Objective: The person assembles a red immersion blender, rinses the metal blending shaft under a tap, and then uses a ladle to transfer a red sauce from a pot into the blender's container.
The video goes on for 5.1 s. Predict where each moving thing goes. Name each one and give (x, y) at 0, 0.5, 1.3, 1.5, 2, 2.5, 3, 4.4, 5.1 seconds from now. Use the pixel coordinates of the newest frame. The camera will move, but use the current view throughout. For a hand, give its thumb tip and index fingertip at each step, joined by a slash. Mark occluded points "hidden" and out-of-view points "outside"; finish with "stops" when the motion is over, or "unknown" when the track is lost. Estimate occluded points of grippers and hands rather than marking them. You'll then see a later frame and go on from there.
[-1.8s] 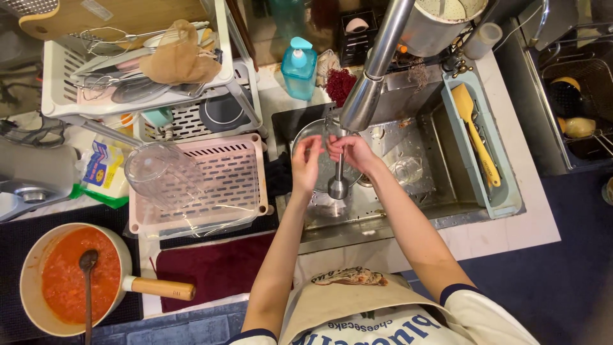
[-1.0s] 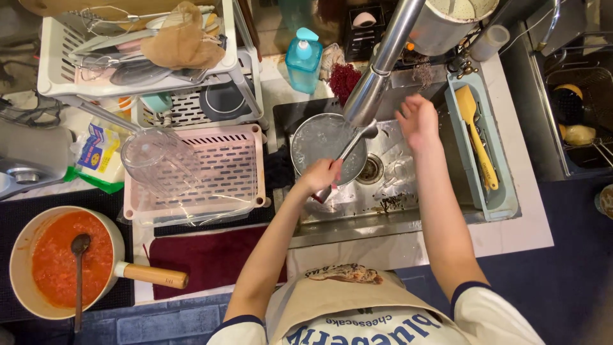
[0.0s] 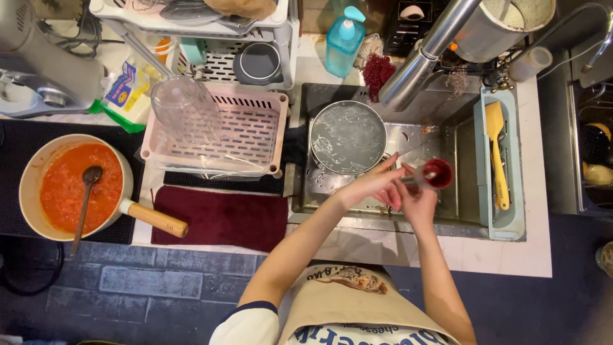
metal blending shaft: (421, 178) (427, 182) (433, 154) (429, 164) (124, 213) outside outside outside outside
left hand: (397, 167)/(406, 159) (374, 184)/(372, 191) (246, 265)/(245, 259) (188, 285)/(191, 267) (27, 198)/(26, 181) (19, 140)/(27, 133) outside outside outside
right hand: (398, 183)/(405, 164) (414, 178)/(420, 173) (439, 155)/(442, 148) (436, 171)/(434, 168) (123, 236)/(119, 225) outside outside outside outside

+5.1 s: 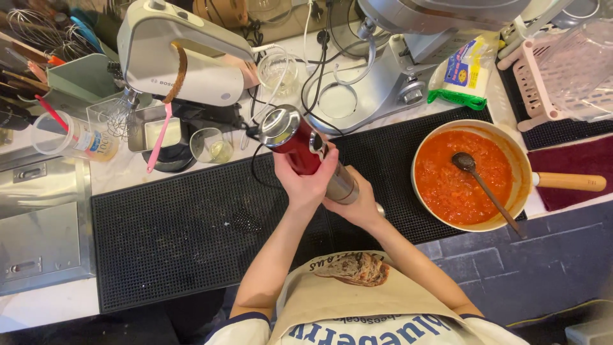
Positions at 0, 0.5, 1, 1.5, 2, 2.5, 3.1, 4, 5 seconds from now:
metal blending shaft: (355, 198) (366, 194) (365, 208) (430, 202) (541, 189) (575, 168) hidden hidden hidden
red immersion blender motor body: (306, 153) (305, 165) (313, 186) (363, 204) (597, 182) outside outside outside outside
cream saucepan of red sauce with wooden handle: (471, 175) (471, 175) (471, 175) (471, 175) (494, 177) (597, 149) (528, 149) stops
dark wooden spoon: (485, 188) (485, 188) (485, 188) (485, 188) (485, 188) (488, 174) (478, 160) (486, 167) (484, 170)
left hand: (341, 157)/(316, 133) (329, 157)/(283, 144) (334, 188)/(300, 155) (383, 216)/(333, 155) (501, 203)/(469, 152) (568, 204)/(546, 165) (588, 196)/(575, 158) (582, 191)/(557, 150) (587, 192)/(574, 146)
right hand: (322, 204)/(329, 170) (327, 195)/(351, 166) (330, 222)/(337, 188) (371, 199)/(395, 175) (545, 191)/(560, 181) (512, 198)/(521, 192) (517, 183)/(518, 166) (523, 184)/(520, 174) (518, 184)/(516, 174)

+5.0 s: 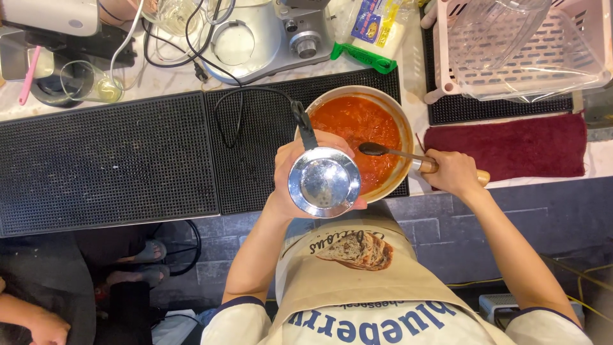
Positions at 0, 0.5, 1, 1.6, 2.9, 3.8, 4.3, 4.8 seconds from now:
red immersion blender motor body: (324, 180) (344, 166) (381, 170) (382, 139) (357, 136) (396, 182) (408, 191) (420, 185)
dark wooden spoon: (394, 152) (397, 151) (417, 158) (413, 158) (398, 155) (413, 159) (416, 156) (405, 147)
left hand: (367, 202)/(340, 151) (384, 193)/(359, 139) (405, 191)/(388, 138) (418, 159)/(391, 105) (399, 155)/(369, 108) (414, 199)/(398, 141) (429, 210)/(422, 155) (444, 209)/(434, 150)
right hand: (426, 170)/(427, 160) (424, 173)/(428, 162) (422, 175)/(426, 164) (422, 175)/(424, 165) (423, 174)/(424, 163) (419, 180)/(427, 158) (418, 179)/(426, 163) (423, 155)/(429, 158)

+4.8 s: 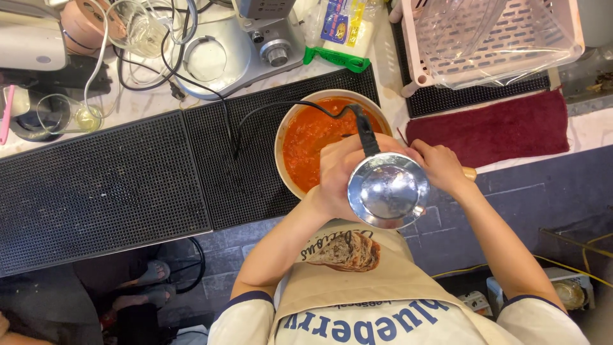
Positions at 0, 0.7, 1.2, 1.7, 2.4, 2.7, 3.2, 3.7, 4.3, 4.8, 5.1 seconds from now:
red immersion blender motor body: (386, 189) (401, 197) (409, 225) (317, 203) (293, 182) (284, 194) (291, 204) (285, 177) (291, 167) (311, 186) (322, 181)
dark wooden spoon: (389, 144) (372, 133) (376, 135) stops
left hand: (414, 210)/(394, 154) (419, 221)/(405, 160) (414, 223)/(411, 182) (349, 205)/(335, 168) (347, 193)/(317, 153) (342, 212)/(309, 159) (343, 205)/(307, 166) (341, 181)/(305, 144) (345, 178)/(302, 131) (367, 193)/(329, 146) (373, 208)/(322, 137)

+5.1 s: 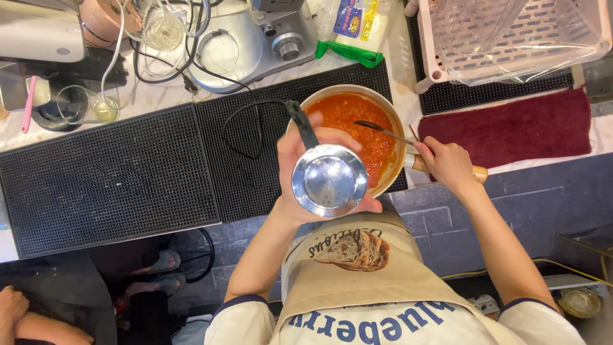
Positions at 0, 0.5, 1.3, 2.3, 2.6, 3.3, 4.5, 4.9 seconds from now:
metal blending shaft: hidden hidden hidden hidden (311, 153) (309, 166) (322, 145) (319, 165)
red immersion blender motor body: (329, 179) (316, 187) (341, 141) (315, 127) (254, 135) (251, 149) (275, 131) (273, 135)
left hand: (379, 207)/(329, 134) (368, 203)/(328, 148) (387, 159)/(351, 108) (363, 156)/(319, 109) (309, 149)/(273, 111) (303, 162)/(268, 121) (326, 146)/(294, 113) (323, 149)/(293, 114)

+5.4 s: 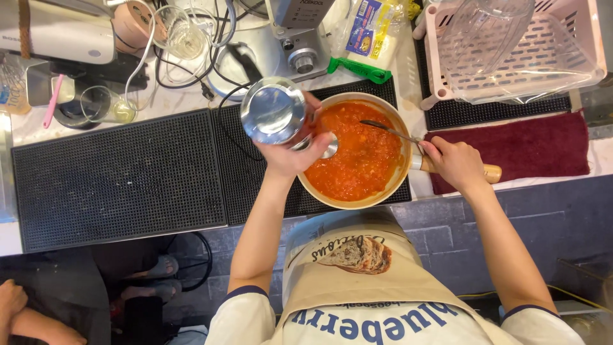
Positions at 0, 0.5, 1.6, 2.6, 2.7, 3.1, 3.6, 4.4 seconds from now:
metal blending shaft: (328, 147) (348, 128) (349, 155) hidden hidden hidden hidden hidden
red immersion blender motor body: (282, 116) (305, 90) (306, 185) (381, 144) (373, 143) (375, 95) (372, 101) (354, 89)
dark wooden spoon: (391, 131) (389, 131) (391, 133) (403, 137) (403, 137) (406, 138) (405, 136) (402, 135)
left hand: (330, 136)/(299, 98) (350, 115)/(314, 68) (354, 199)/(323, 150) (422, 169)/(411, 125) (419, 167)/(409, 122) (422, 125)/(408, 85) (418, 134)/(402, 89) (400, 119)/(372, 75)

